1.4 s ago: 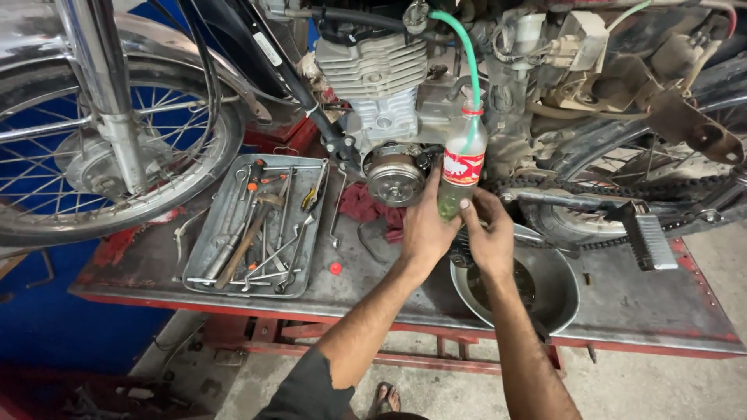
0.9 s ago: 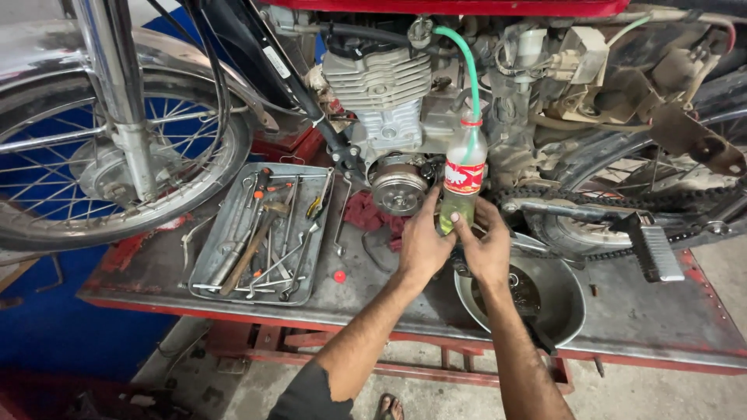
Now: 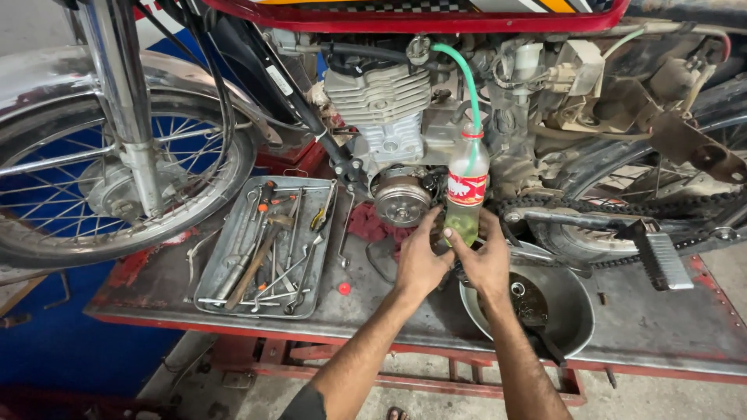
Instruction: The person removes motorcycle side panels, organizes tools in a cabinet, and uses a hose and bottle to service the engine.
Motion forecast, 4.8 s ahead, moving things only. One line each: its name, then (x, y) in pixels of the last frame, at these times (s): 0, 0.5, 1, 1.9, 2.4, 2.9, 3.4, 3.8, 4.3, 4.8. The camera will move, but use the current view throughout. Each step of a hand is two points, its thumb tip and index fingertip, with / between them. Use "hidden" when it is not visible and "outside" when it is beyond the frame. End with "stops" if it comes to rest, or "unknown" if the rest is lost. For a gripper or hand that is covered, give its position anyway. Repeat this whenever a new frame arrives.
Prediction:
left hand: (456, 245)/(439, 208) (443, 247)/(435, 214) (426, 212)/(426, 200) (430, 214)/(424, 197) stops

